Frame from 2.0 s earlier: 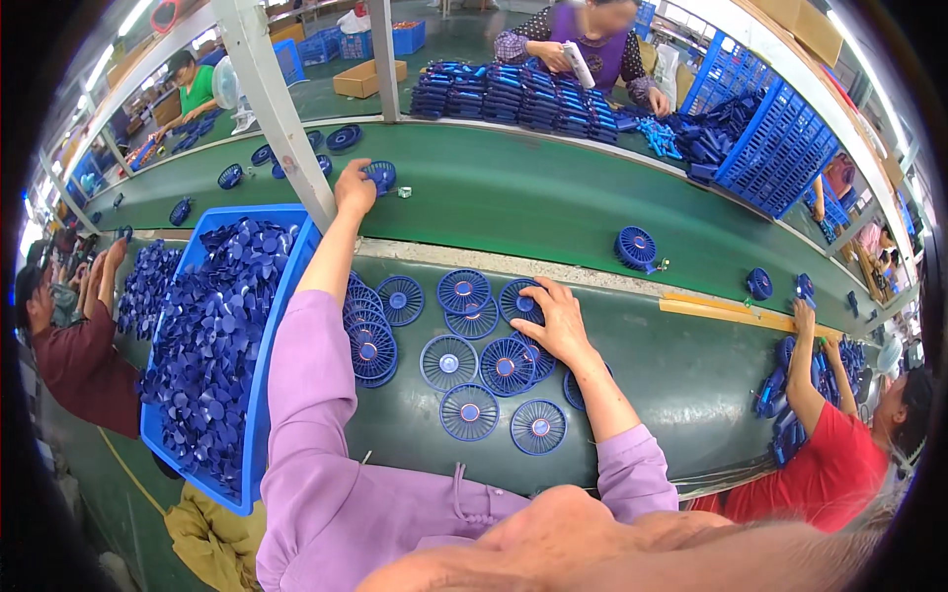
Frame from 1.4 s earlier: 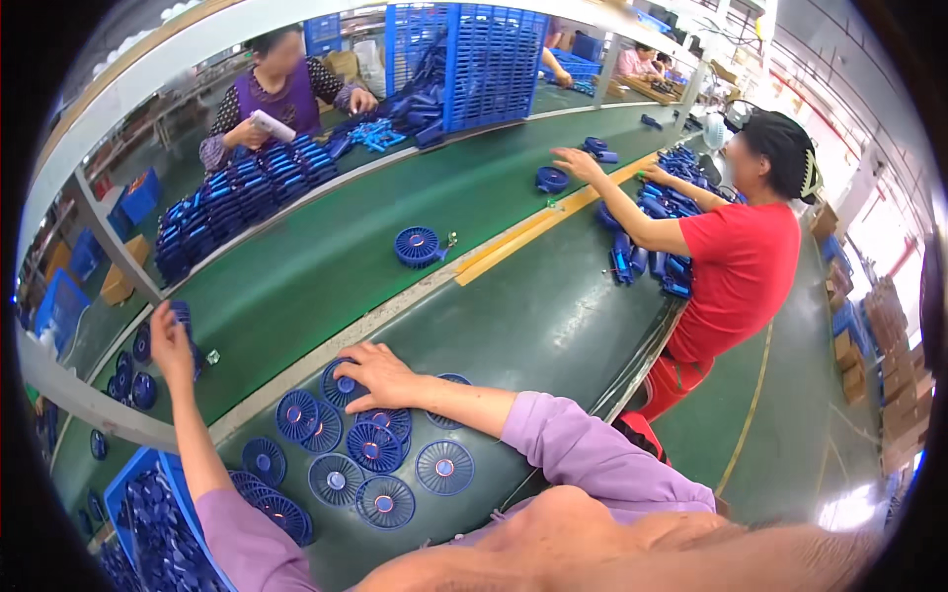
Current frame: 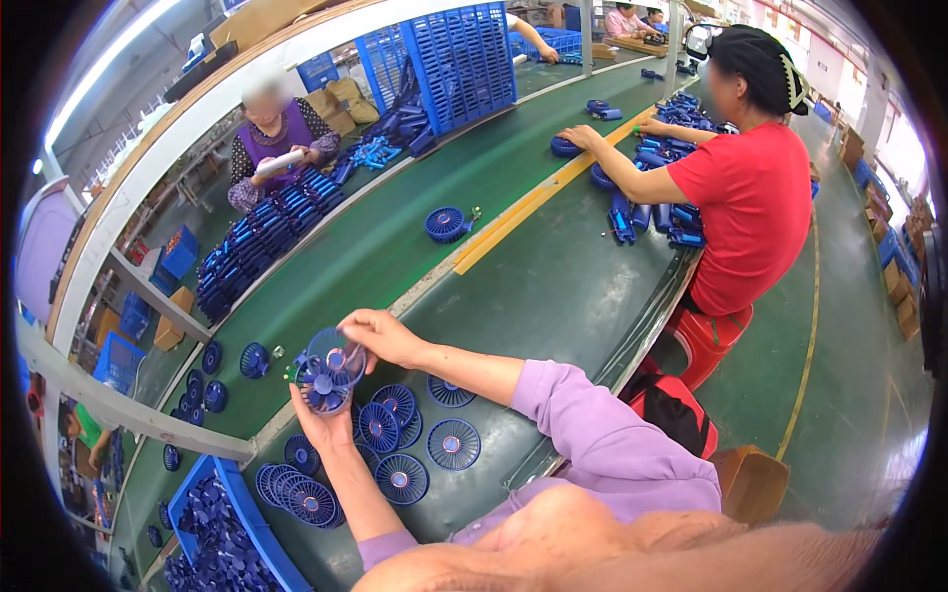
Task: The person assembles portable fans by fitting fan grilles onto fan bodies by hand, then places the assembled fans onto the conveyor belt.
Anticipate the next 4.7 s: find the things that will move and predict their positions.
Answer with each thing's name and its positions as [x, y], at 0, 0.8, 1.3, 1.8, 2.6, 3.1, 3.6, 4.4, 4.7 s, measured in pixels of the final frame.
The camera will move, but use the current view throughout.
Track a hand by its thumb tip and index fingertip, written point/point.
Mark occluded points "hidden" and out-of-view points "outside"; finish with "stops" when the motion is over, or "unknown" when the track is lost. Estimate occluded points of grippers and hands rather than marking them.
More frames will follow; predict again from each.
blue fan body: [321, 383] [315, 386] [299, 401] [321, 416] [307, 408] [389, 265] [374, 276] stops
blue fan body: [255, 361] [255, 361] [255, 361] [255, 361] [255, 361] [302, 314] [322, 311] [353, 365] [356, 374]
round blue fan grille: [335, 360] [491, 426] stops
round blue fan grille: [393, 406] [393, 406] [374, 405] [340, 397] [316, 400] [389, 263] [367, 276] stops
round blue fan grille: [452, 386] [452, 386] [452, 386] [452, 386] [452, 386] [452, 386] [452, 381] [361, 357] [362, 367]
left hand: [288, 381]/[303, 361] [291, 385]/[307, 358] [282, 390]/[297, 367] [329, 370]/[338, 357] [354, 380]/[323, 373] [312, 327]/[290, 315] [321, 311]/[317, 286] [332, 344]/[350, 330] [333, 355]/[351, 338]
right hand: [347, 325]/[338, 331] [369, 334]/[362, 325] [424, 414]/[374, 396] [375, 408]/[330, 365] [352, 363]/[333, 365] [424, 309]/[418, 280] [451, 391]/[435, 362] [370, 371]/[368, 354] [372, 391]/[358, 360]

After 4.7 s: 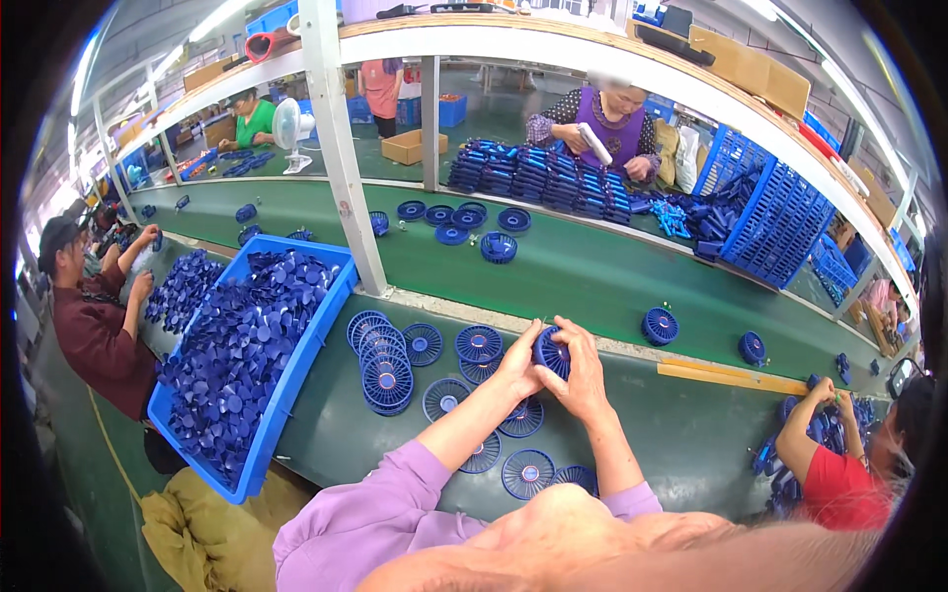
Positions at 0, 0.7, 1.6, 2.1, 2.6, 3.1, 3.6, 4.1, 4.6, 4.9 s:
blue fan body: [551, 352] [557, 337] [562, 336] [556, 328] [673, 313] [694, 315] stops
blue fan body: [498, 247] [498, 247] [498, 247] [498, 247] [498, 247] [582, 264] [498, 269] [496, 332] [518, 331] [520, 337]
round blue fan grille: [555, 352] [566, 338] [571, 333] [565, 326] [674, 313] [695, 313] stops
round blue fan grille: [511, 406] [511, 406] [511, 406] [511, 406] [511, 406] [506, 407] [505, 403] [558, 340] [553, 335] [550, 342]
left hand: [536, 317]/[560, 324] [550, 336]/[554, 319] [578, 354]/[571, 324] [563, 345]/[555, 317] [558, 299]/[549, 290] [560, 272]/[552, 266] [484, 260]/[504, 264] [513, 295]/[536, 297] [548, 327]/[549, 312] [566, 356]/[553, 319]
right hand: [536, 372]/[557, 344] [559, 357]/[574, 318] [604, 340]/[575, 320] [579, 342]/[567, 322] [626, 337]/[647, 320] [495, 415]/[505, 386] [507, 436]/[503, 388] [547, 368]/[570, 313] [560, 358]/[569, 318] [579, 346]/[551, 334]

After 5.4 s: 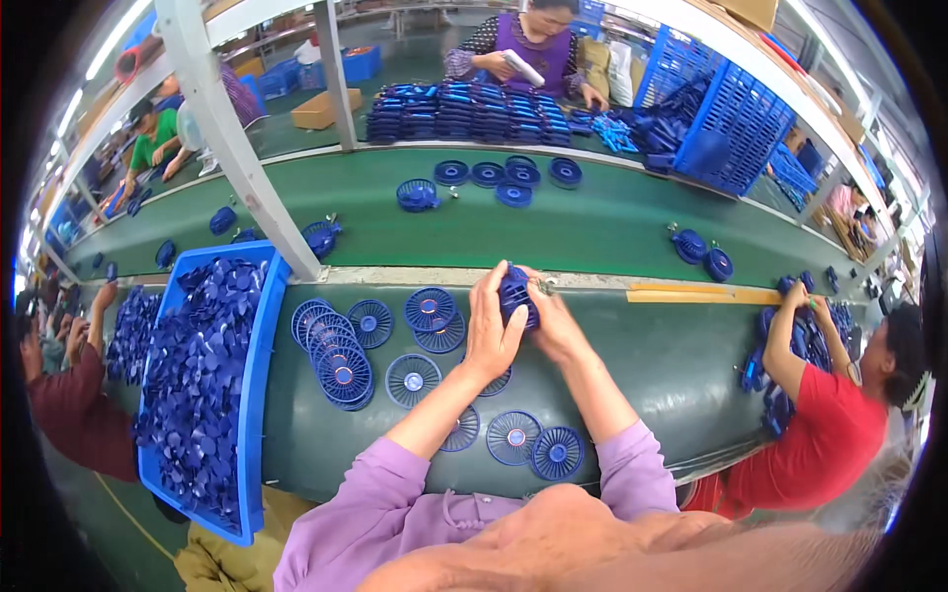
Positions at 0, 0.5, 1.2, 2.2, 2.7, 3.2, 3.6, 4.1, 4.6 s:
blue fan body: [515, 296] [645, 279] [743, 266] stops
round blue fan grille: [520, 296] [645, 278] [744, 264] stops
round blue fan grille: [450, 173] [450, 173] [450, 173] [450, 173] [450, 173] [534, 177] [575, 195] [585, 239] [576, 250]
round blue fan grille: [487, 175] [487, 175] [487, 175] [551, 178] [525, 236] [526, 291] [520, 298] [526, 305] [545, 373]
round blue fan grille: [564, 172] [564, 172] [573, 176] [603, 269] stops
round blue fan grille: [514, 194] [514, 194] [514, 194] [514, 194] [484, 265] [469, 264] [469, 264] [469, 264] [487, 264]
round blue fan grille: [521, 176] [521, 176] [521, 176] [532, 222] [542, 261] [579, 322] stops
round blue fan grille: hidden hidden hidden hidden [546, 238] [532, 270] stops
left hand: [526, 311]/[501, 268] [533, 347]/[531, 317] [534, 354]/[535, 328] [532, 354]/[536, 333] [527, 342]/[520, 306] [526, 338]/[518, 306] [526, 340]/[521, 310] [526, 338]/[524, 309] [517, 301]/[512, 266]
right hand: [530, 284]/[517, 270] [626, 211]/[638, 190] [588, 193]/[597, 172] [554, 185]/[567, 165] [547, 242]/[544, 240] [533, 188]/[536, 177] [568, 210]/[578, 196] [596, 251]/[597, 248] [563, 266]/[573, 240]

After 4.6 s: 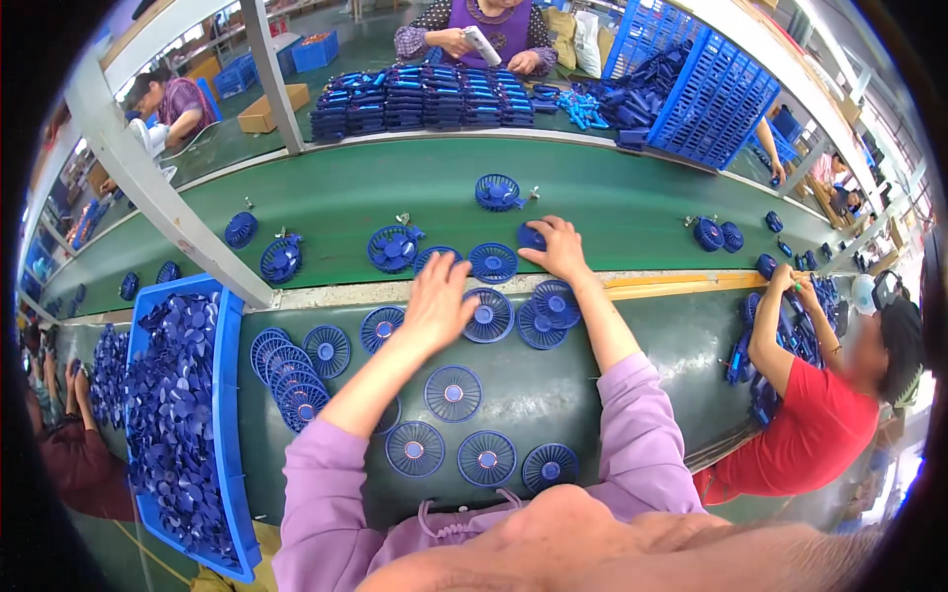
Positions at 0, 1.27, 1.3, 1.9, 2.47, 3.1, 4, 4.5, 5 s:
blue fan body: [498, 192] [523, 187] [523, 188] [495, 243] [450, 338] [453, 357] [470, 386] [475, 428] [435, 383]
blue fan body: [393, 249] [417, 243] [418, 244] [350, 305] [360, 322] stops
round blue fan grille: [535, 237] [545, 321] stops
round blue fan grille: [437, 266] [429, 341] stops
left hand: [474, 302]/[465, 265] [421, 240]/[413, 216] [422, 241]/[415, 218] [336, 294]/[332, 280] [384, 280]/[427, 274] [384, 284]/[403, 265] [389, 288]/[425, 269] [387, 295]/[416, 280] [397, 306]/[409, 283]
right hand: [524, 253]/[532, 223] [501, 204]/[517, 177] [502, 205]/[518, 178] [467, 257]/[479, 215] [429, 350]/[424, 296] [438, 303]/[445, 269] [425, 349]/[434, 281] [413, 382]/[414, 298] [424, 339]/[419, 286]

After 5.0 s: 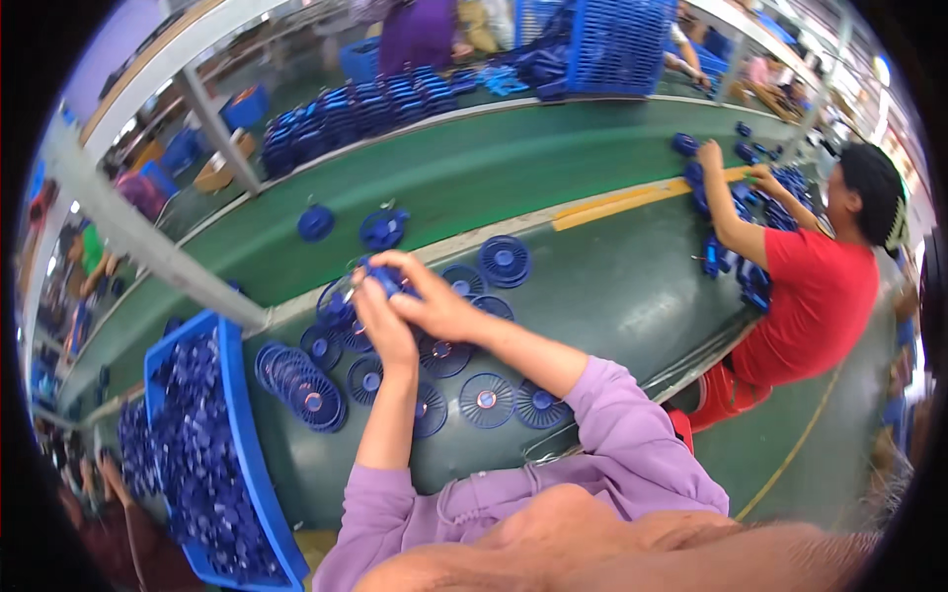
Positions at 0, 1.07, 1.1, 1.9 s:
blue fan body: [381, 283] [625, 143] stops
blue fan body: [382, 228] [398, 225] [399, 221] [415, 268]
round blue fan grille: [461, 284] [481, 241] [480, 229] [418, 264]
left hand: [367, 283]/[375, 265] [377, 217]/[378, 219] [378, 217]/[382, 217] [379, 244]/[406, 230]
right hand: [396, 302]/[380, 258] [474, 254]/[471, 232] [474, 245]/[471, 227] [422, 280]/[410, 232]

